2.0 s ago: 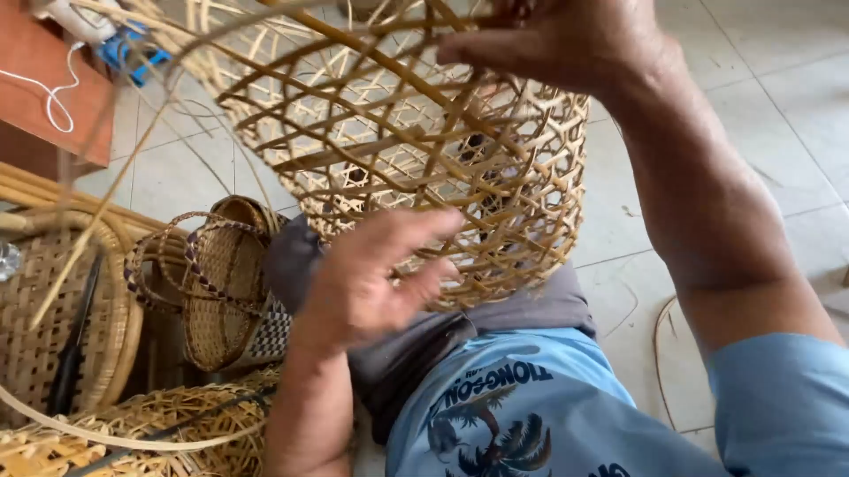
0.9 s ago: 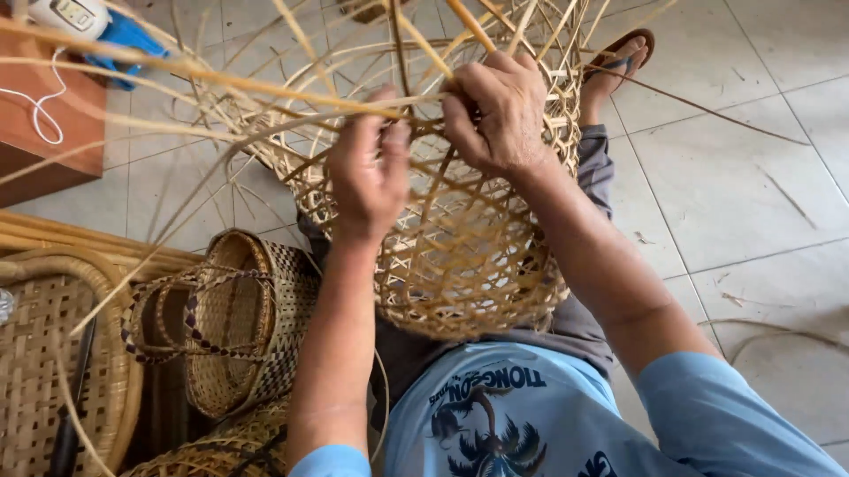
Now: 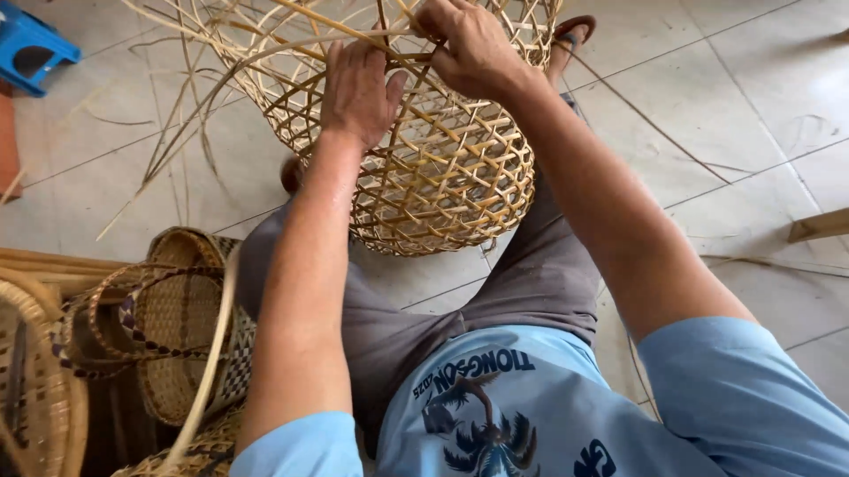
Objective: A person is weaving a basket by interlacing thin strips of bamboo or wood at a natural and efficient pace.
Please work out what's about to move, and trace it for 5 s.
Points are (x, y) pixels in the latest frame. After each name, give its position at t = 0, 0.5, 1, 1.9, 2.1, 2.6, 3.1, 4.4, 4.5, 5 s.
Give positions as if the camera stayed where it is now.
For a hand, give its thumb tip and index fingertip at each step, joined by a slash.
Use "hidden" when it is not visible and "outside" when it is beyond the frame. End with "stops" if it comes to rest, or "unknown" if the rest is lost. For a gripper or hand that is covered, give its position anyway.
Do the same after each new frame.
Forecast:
open-weave bamboo basket: (418, 126) (405, 127) (415, 114) (411, 118) (406, 117) (398, 113) (409, 104) (415, 102) (417, 105) (422, 102)
left hand: (400, 66)/(380, 29) (389, 94)/(376, 46) (364, 84)/(352, 57) (397, 103)/(393, 89) (398, 100)/(396, 72) (258, 105)/(262, 89) (355, 92)/(332, 47) (405, 45)/(384, 57) (402, 40)/(392, 53) (404, 40)/(398, 51)

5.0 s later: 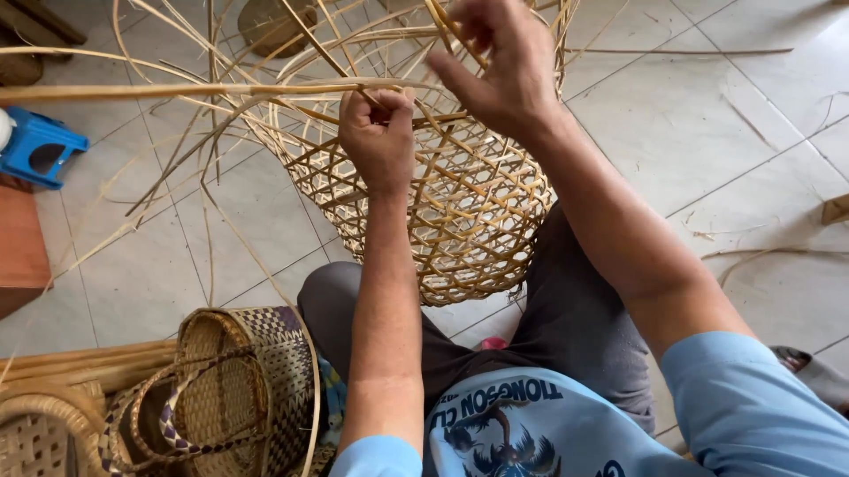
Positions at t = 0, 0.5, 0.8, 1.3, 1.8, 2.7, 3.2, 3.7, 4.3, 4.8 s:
open-weave bamboo basket: (431, 152) (420, 160) (412, 160) (424, 158) (425, 156) (423, 164) (433, 163) (445, 148) stops
left hand: (403, 91)/(399, 104) (417, 94)/(405, 96) (413, 90)/(398, 106) (415, 92)/(405, 109) (416, 96)/(403, 113) (415, 105)/(402, 99) (283, 86)/(297, 37) (8, 189)/(44, 127) (404, 45)/(403, 47) (397, 89)/(400, 95)
right hand: (431, 61)/(452, 51) (371, 72)/(348, 41) (392, 62)/(377, 44) unknown

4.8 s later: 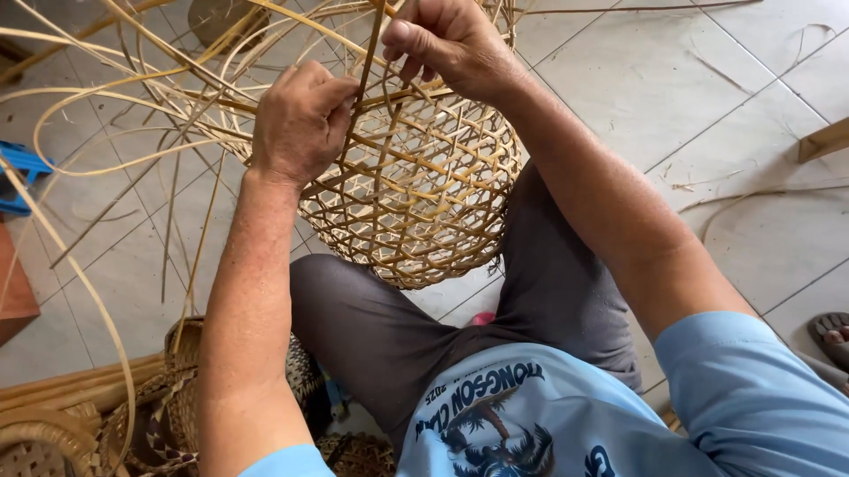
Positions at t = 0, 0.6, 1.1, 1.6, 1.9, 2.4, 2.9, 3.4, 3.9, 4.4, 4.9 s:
open-weave bamboo basket: (398, 139) (392, 148) (390, 150) (385, 152) (386, 155) (378, 155) (372, 145) (376, 154) (363, 171) (375, 173) (368, 165)
left hand: (346, 85)/(351, 91) (342, 111)/(340, 90) (359, 70)/(328, 108) (345, 66)/(327, 106) (345, 75)/(335, 104) (46, 136)/(60, 125) (101, 211)/(71, 153) (348, 102)/(343, 96) (329, 125)/(329, 119) (352, 125)/(350, 121) (348, 119)/(348, 112)
right hand: (394, 35)/(391, 46) (411, 76)/(382, 57) (409, 75)/(396, 72) (398, 64)/(375, 51) (362, 99)/(379, 62) (366, 88)/(380, 77) (363, 86)/(382, 75) (398, 96)/(377, 66) (458, 86)/(449, 37) (499, 40)/(495, 16) (441, 57)/(418, 46)

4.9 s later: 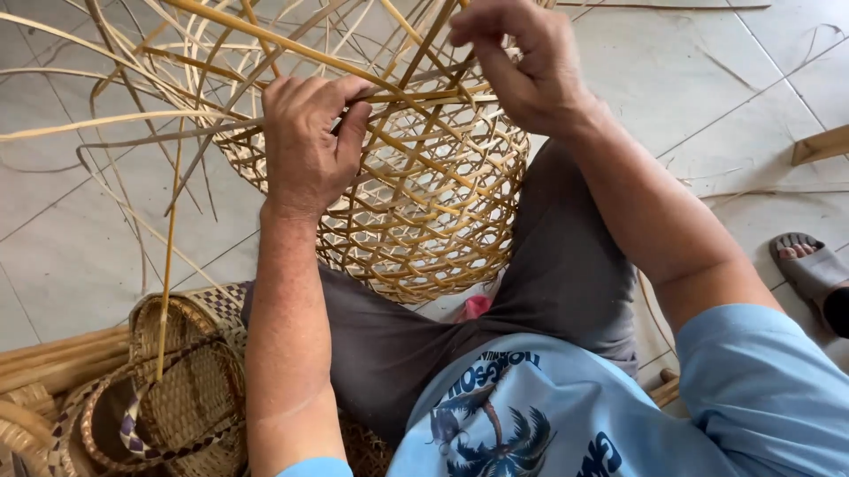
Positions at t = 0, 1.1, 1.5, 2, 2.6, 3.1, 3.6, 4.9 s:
open-weave bamboo basket: (391, 152) (400, 154) (419, 142) (397, 154) stops
left hand: (373, 99)/(371, 91) (374, 112)/(371, 94) (353, 98)/(353, 82) (378, 88)/(375, 66) (361, 95)/(362, 60) (378, 98)/(363, 86) (368, 90)/(363, 83) (350, 106)/(362, 95)
right hand: (484, 41)/(465, 27) (543, 77)/(532, 58) (447, 82)/(412, 33) (422, 81)/(400, 64) (408, 67)/(398, 55) (394, 56)/(415, 69) (411, 50)/(420, 52) (427, 71)/(415, 66)

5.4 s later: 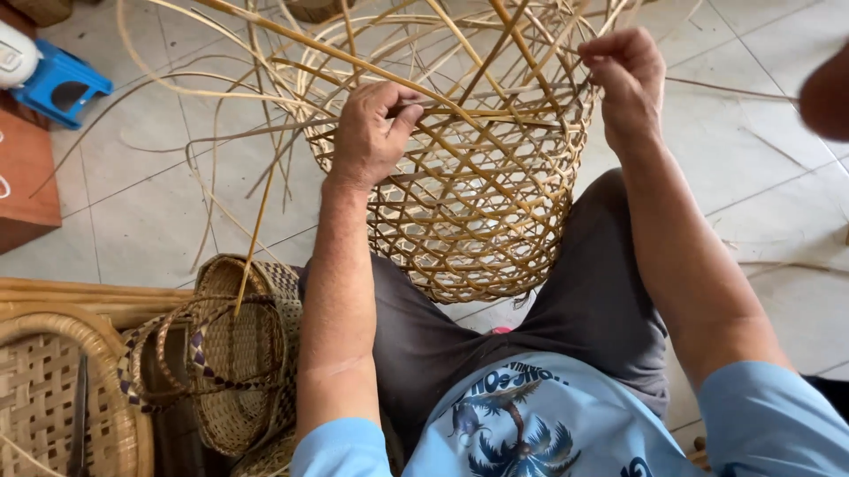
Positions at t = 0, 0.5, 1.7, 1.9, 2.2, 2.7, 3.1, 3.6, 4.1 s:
open-weave bamboo basket: (451, 159) (451, 151) (446, 160) (449, 161) (448, 164) (446, 161) (447, 154) (454, 152) (462, 145)
left hand: (422, 109)/(423, 105) (410, 115)/(422, 102) (419, 133)/(421, 122) (420, 139)/(421, 131) (416, 144)/(416, 141) (406, 134)/(410, 141) (438, 88)/(453, 91) (430, 114)/(427, 106) (377, 144)/(377, 171)
right hand: (597, 67)/(597, 48) (581, 80)/(575, 67) (456, 126)/(454, 98) (459, 128)/(460, 115) (457, 133)/(460, 123) (448, 135)/(454, 133) stops

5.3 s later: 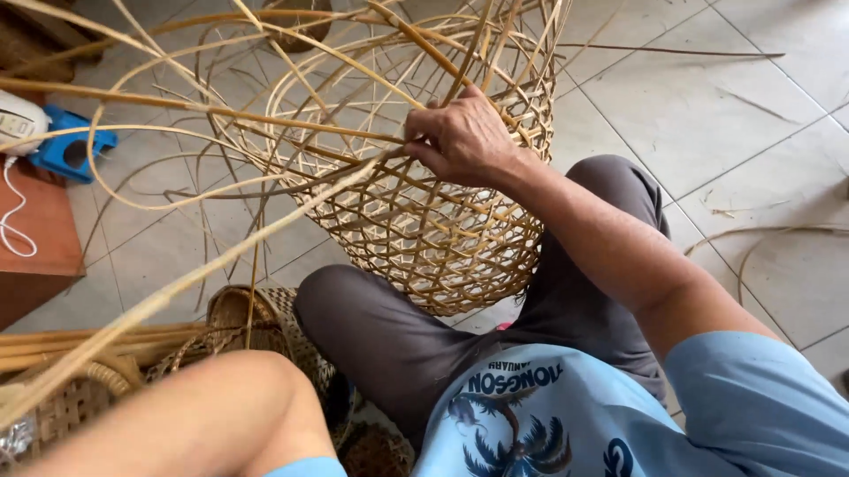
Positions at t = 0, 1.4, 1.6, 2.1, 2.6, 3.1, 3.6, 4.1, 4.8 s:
open-weave bamboo basket: (418, 172) (408, 163) (407, 155) (412, 159) (413, 159) (410, 159) (407, 156) (406, 161) (392, 167)
right hand: (402, 140)/(415, 147) (521, 135)/(528, 75) (512, 153)/(538, 79) (525, 135)/(530, 75) (534, 137)/(539, 74) (541, 141)/(551, 83) (536, 149)/(536, 93) (536, 150)/(535, 99) (446, 93)/(427, 69)

